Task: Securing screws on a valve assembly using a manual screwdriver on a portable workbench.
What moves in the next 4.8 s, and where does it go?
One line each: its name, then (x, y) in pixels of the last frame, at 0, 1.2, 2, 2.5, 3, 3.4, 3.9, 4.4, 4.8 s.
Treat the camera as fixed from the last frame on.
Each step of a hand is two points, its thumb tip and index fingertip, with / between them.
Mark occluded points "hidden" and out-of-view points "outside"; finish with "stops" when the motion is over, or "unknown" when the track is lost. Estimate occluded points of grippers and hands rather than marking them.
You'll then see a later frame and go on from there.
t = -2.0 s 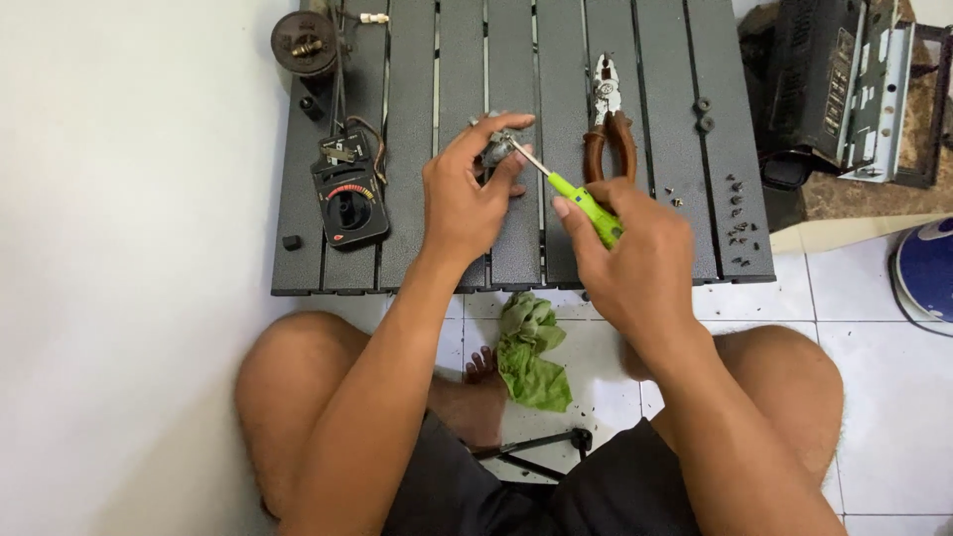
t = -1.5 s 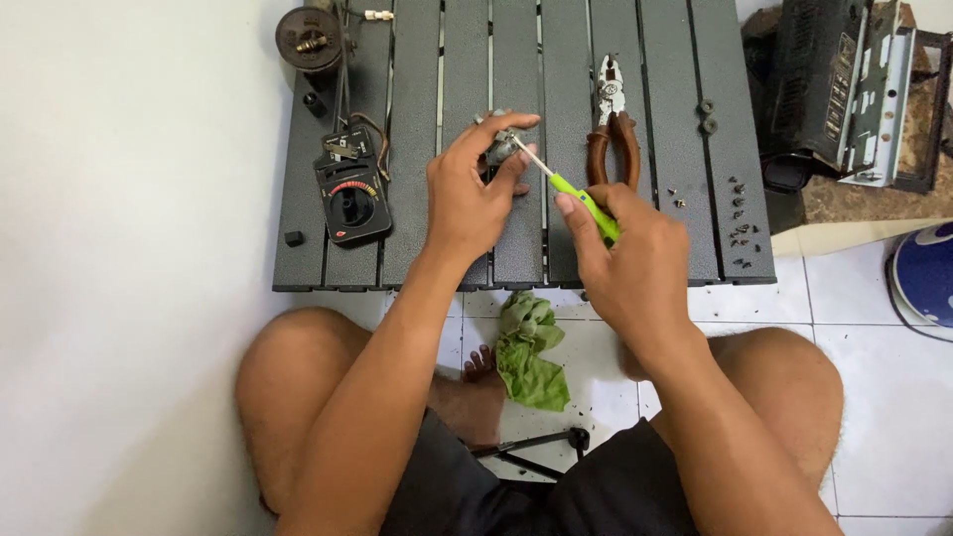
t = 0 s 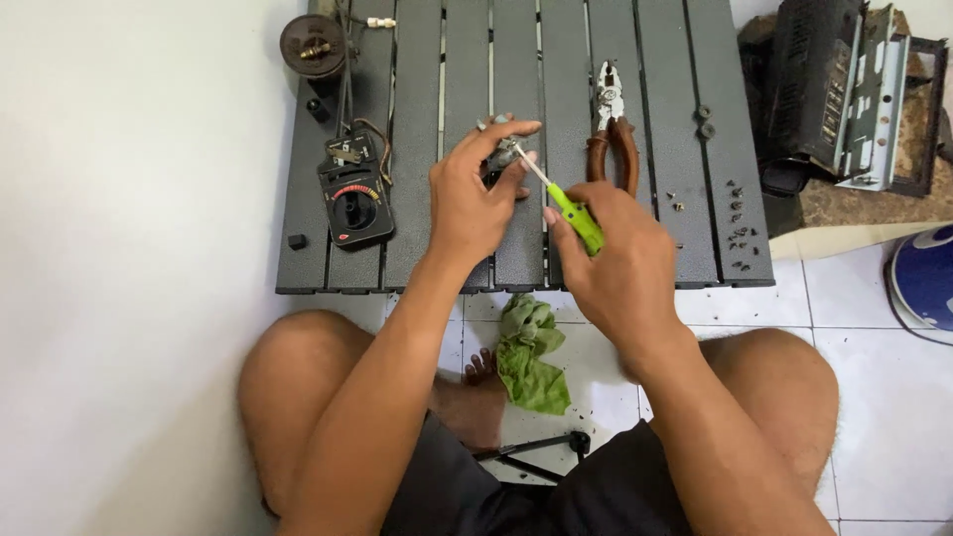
left hand: (528, 161)/(537, 127) (525, 156)/(534, 123) (520, 157)/(528, 123) (524, 154)/(531, 124) (524, 156)/(532, 124) (528, 160)/(537, 131) (522, 157)/(532, 124) (526, 161)/(537, 129) (533, 162)/(496, 107)
right hand: (553, 207)/(570, 195) (558, 206)/(558, 176) (552, 205)/(567, 182) (554, 207)/(558, 179) (563, 197)/(553, 192) (562, 200)/(550, 194) (563, 198)/(559, 189) (557, 203)/(550, 214) (554, 216)/(551, 181)

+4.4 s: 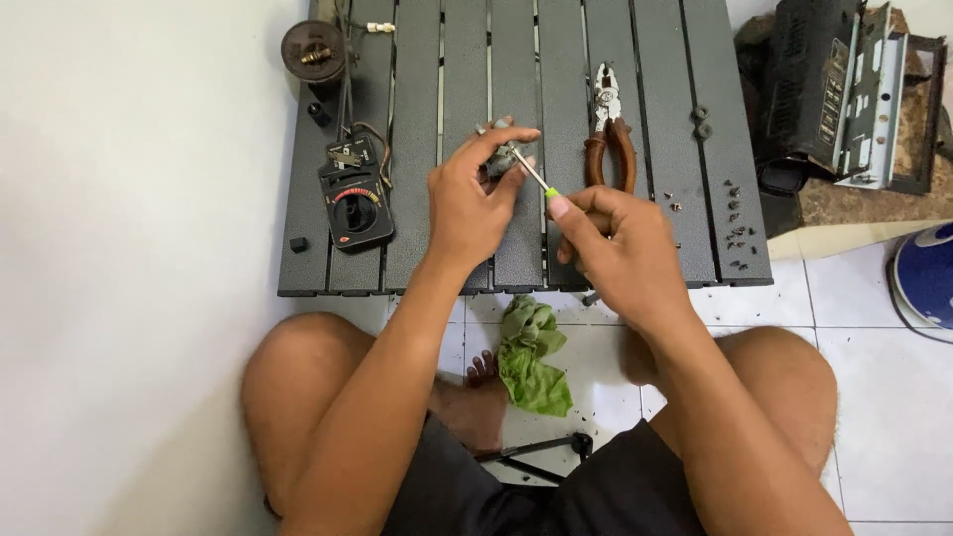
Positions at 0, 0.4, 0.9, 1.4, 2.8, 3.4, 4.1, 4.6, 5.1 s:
green-handled screwdriver: (554, 197) (558, 201) (558, 204) (558, 203) (559, 218) (610, 173) (659, 169) (731, 224) (717, 223)
gray metal valve assembly: (499, 156) (499, 147) (500, 146) (503, 148) (498, 158) (542, 176) (546, 151) stops
left hand: (523, 162)/(534, 130) (530, 163)/(492, 109) (532, 165)/(504, 109) (525, 166)/(507, 108) (527, 155)/(534, 118) (528, 142)/(556, 156) (556, 166)/(538, 134) (546, 163)/(537, 139) (553, 167)/(543, 123)
right hand: (554, 203)/(547, 215) (550, 216)/(547, 182) (550, 212)/(543, 187) (552, 215)/(549, 187) (548, 204)/(532, 186) (569, 180)/(568, 175) (617, 178)/(612, 165) (698, 242)/(701, 240) (689, 235)/(693, 238)

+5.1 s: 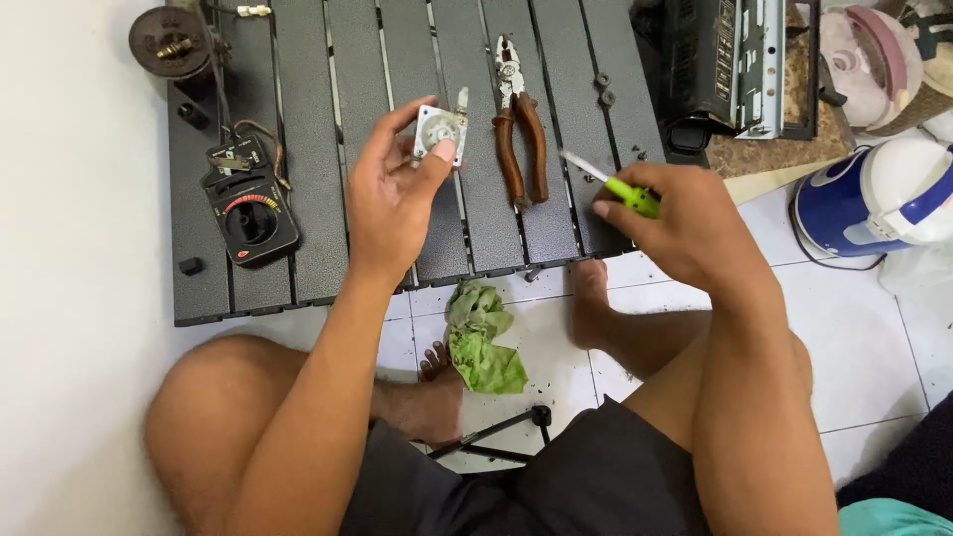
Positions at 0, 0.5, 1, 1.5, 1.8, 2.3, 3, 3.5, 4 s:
green-handled screwdriver: (624, 191) (550, 143) (500, 135) (498, 136) (500, 139) (495, 141) (484, 146) (489, 146) (493, 145)
gray metal valve assembly: (439, 134) (434, 141) (433, 144) (435, 148) stops
left hand: (451, 152)/(435, 105) (459, 162)/(436, 102) (437, 144)/(435, 99) (437, 144)/(445, 108) (437, 147)/(447, 116) (434, 144)/(444, 120) (438, 143)/(442, 120) (440, 145)/(444, 125) (444, 146)/(447, 126)
right hand: (600, 205)/(604, 208) (506, 158)/(513, 149) (463, 140)/(465, 130) (461, 141)/(465, 136) (461, 147)/(467, 142) (455, 140)/(462, 146) (458, 140)/(460, 136) (455, 142)/(459, 142) (456, 150)/(462, 151)

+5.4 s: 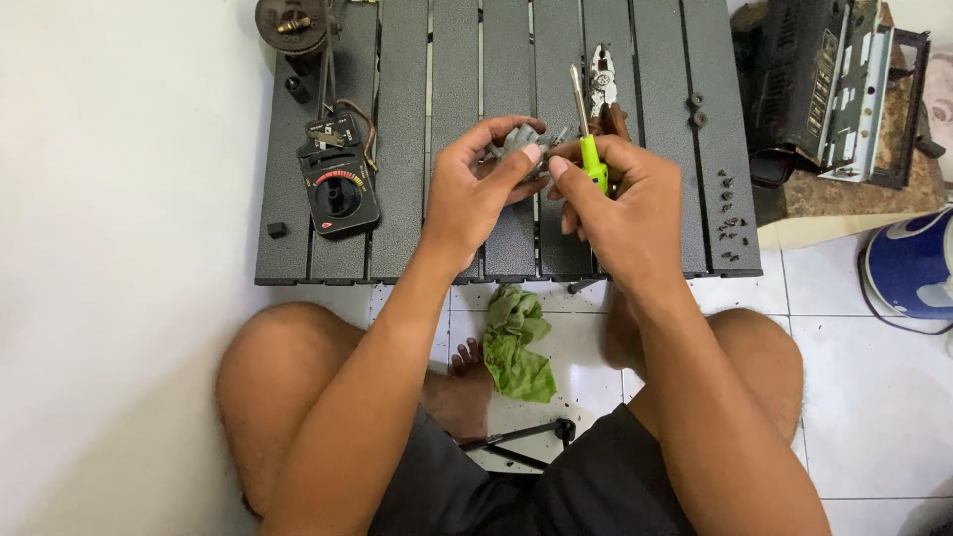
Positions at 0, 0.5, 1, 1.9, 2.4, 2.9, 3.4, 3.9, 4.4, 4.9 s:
green-handled screwdriver: (590, 156) (652, 130) (693, 173) (682, 157) (656, 166) (632, 175) (610, 182) (640, 160) (634, 156) (631, 154)
gray metal valve assembly: (524, 149) (519, 143) (522, 147) (521, 145) (523, 143) (523, 143) (519, 146) (519, 164) (525, 189) (520, 187)
small screw: hidden hidden hidden (572, 184) (572, 184) (572, 184) (569, 170) (566, 155) (562, 140) (557, 139)
left hand: (542, 149)/(540, 122) (534, 144)/(532, 117) (535, 146)/(540, 128) (533, 147)/(536, 124) (533, 143)/(540, 124) (532, 146)/(539, 125) (534, 145)/(531, 120) (519, 130)/(536, 133) (559, 148)/(562, 150) (554, 147)/(555, 144)
right hand: (558, 167)/(555, 157) (612, 131)/(609, 125) (641, 173)/(656, 197) (652, 144)/(677, 187) (887, 263)/(907, 266) unknown

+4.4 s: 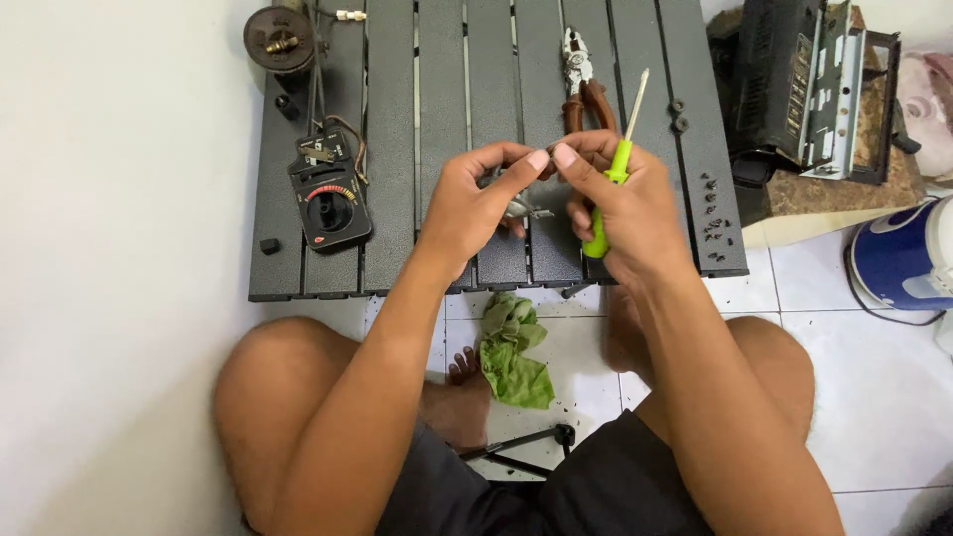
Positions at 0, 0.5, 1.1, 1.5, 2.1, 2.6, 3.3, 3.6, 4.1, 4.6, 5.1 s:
green-handled screwdriver: (619, 164) (616, 162) (577, 176) (588, 188) (589, 190) (591, 211) (585, 209) (586, 200) (590, 188) (572, 197) (569, 196)
gray metal valve assembly: (515, 199) (509, 197) (491, 182) (486, 186) (485, 187) (486, 190) (487, 190) (485, 189) (481, 144) (489, 140) (492, 142)
small screw: (549, 150) (544, 150) (528, 148) (522, 145) (521, 151) (525, 168) (520, 164) (526, 150) (538, 125) (523, 138) (521, 142)
left hand: (546, 158)/(549, 160) (542, 158)/(543, 155) (521, 149)/(524, 146) (513, 147)/(516, 148) (513, 152)/(519, 150) (517, 163)/(523, 165) (514, 158)/(522, 162) (517, 149)/(520, 153) (511, 155)/(485, 96) (519, 158)/(502, 112) (526, 158)/(509, 119)
right hand: (562, 152)/(559, 149) (552, 154)/(554, 149) (574, 183)/(568, 153) (572, 180)/(559, 161) (578, 185)/(565, 166) (582, 222)/(575, 184) (583, 223)/(578, 197) (584, 211)/(577, 191) (583, 202)/(584, 197) (567, 210)/(567, 206) (563, 211)/(564, 207)

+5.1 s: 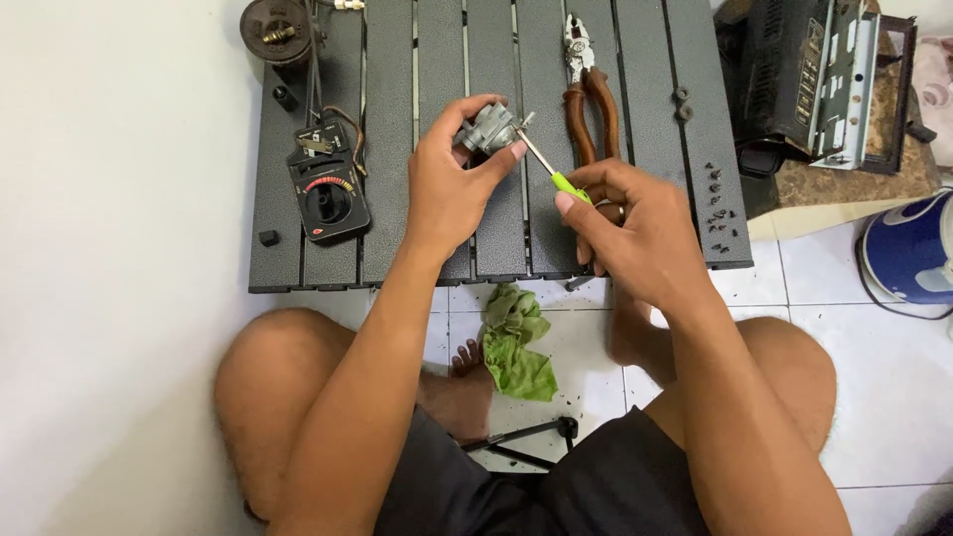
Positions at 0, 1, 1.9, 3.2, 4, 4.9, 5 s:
right hand: (560, 200)/(561, 196) (566, 192)/(561, 196) (569, 190)/(579, 212) (559, 197)/(577, 194) (571, 188)/(581, 190) (556, 198)/(574, 156) (558, 196)/(555, 151)

